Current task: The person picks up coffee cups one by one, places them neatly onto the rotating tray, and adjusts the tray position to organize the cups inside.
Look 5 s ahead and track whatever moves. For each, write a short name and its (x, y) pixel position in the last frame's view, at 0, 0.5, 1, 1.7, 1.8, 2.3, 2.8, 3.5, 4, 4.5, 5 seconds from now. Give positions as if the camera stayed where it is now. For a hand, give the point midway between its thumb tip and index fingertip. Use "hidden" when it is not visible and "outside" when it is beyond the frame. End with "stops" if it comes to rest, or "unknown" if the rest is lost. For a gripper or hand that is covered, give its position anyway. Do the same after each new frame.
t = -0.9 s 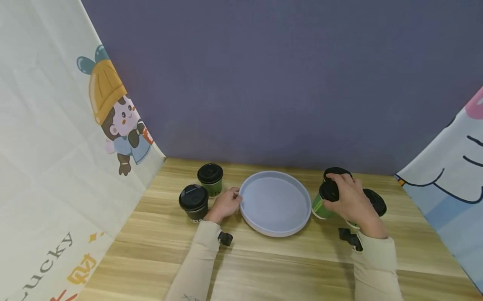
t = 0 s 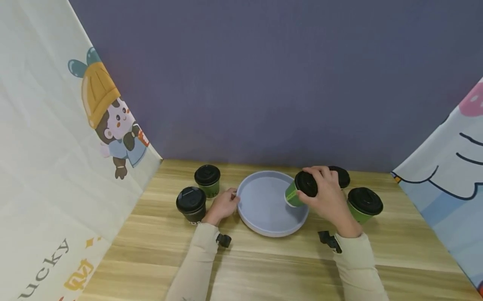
green coffee cup with black lid: (301, 189) (278, 194) (265, 196) (253, 200) (253, 200) (250, 200) (252, 194) stops
right hand: (305, 181) (279, 188) (266, 189) (251, 193) (250, 193) (248, 195) (265, 185) (345, 173) (361, 185) (362, 192) (366, 186)

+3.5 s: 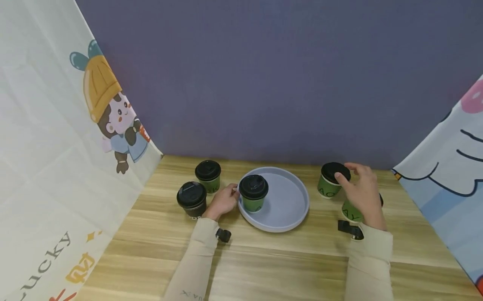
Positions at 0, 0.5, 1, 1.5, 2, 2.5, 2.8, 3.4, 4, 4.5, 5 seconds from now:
green coffee cup with black lid: (358, 206) (358, 203) (358, 203) (359, 198) (351, 189) (337, 186) (326, 183) (310, 185) (293, 191) (289, 187) (281, 191)
right hand: (346, 170) (361, 182) (363, 189) (367, 182) (356, 175) (341, 173) (329, 172) (313, 176) (296, 182) (288, 179) (280, 183)

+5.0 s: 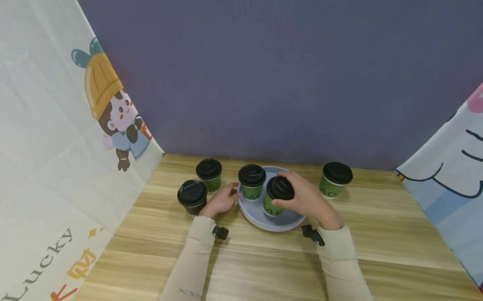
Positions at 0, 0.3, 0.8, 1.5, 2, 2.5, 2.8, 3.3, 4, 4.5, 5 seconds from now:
green coffee cup with black lid: (278, 196) (274, 198) (269, 200) (267, 202) stops
right hand: (277, 188) (273, 190) (269, 193) (266, 195) (264, 196) (264, 194) (279, 181) (315, 171) (331, 165) stops

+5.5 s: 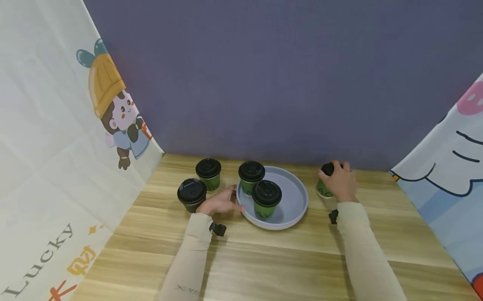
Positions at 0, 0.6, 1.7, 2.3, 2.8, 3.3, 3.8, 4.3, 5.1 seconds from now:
green coffee cup with black lid: (331, 181) (331, 182) (327, 179) (322, 173) (314, 175) (307, 179) (302, 184) (299, 186) (295, 188)
left hand: (245, 198) (245, 197) (244, 195) (243, 194) (241, 193) (240, 190) (240, 188) (240, 188) (244, 194)
right hand: (328, 165) (330, 168) (336, 167) (333, 160) (323, 162) (313, 166) (306, 170) (301, 172) (296, 177)

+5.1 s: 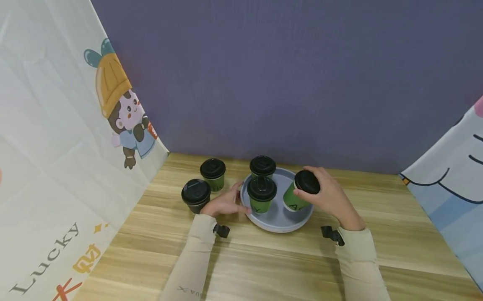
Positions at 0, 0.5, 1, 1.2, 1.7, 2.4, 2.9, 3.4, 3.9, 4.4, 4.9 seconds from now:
green coffee cup with black lid: (301, 191) (299, 191) (297, 193) (295, 194) (292, 198) (289, 201) (286, 202) (283, 203) (280, 202) (277, 202) (275, 202)
right hand: (302, 179) (299, 182) (295, 185) (294, 186) (290, 189) (285, 195) (283, 196) (281, 199) (277, 199) (273, 199) (272, 200)

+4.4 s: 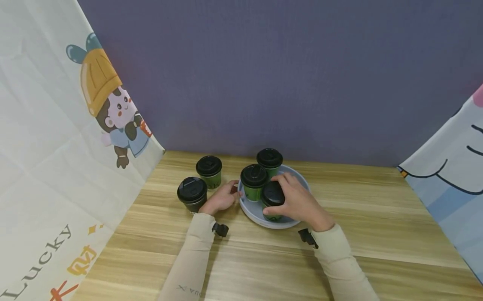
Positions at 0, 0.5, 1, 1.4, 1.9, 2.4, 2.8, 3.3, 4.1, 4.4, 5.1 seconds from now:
green coffee cup with black lid: (273, 201) (271, 200) (275, 200) (276, 202) (270, 201) (258, 196) stops
left hand: (243, 187) (243, 186) (244, 191) (245, 194) (244, 193) (243, 190) (242, 187) (241, 185) (240, 183) (239, 178) (205, 163)
right hand: (270, 196) (269, 197) (273, 197) (275, 196) (278, 196) (298, 186) (308, 183) (310, 185) (311, 188) stops

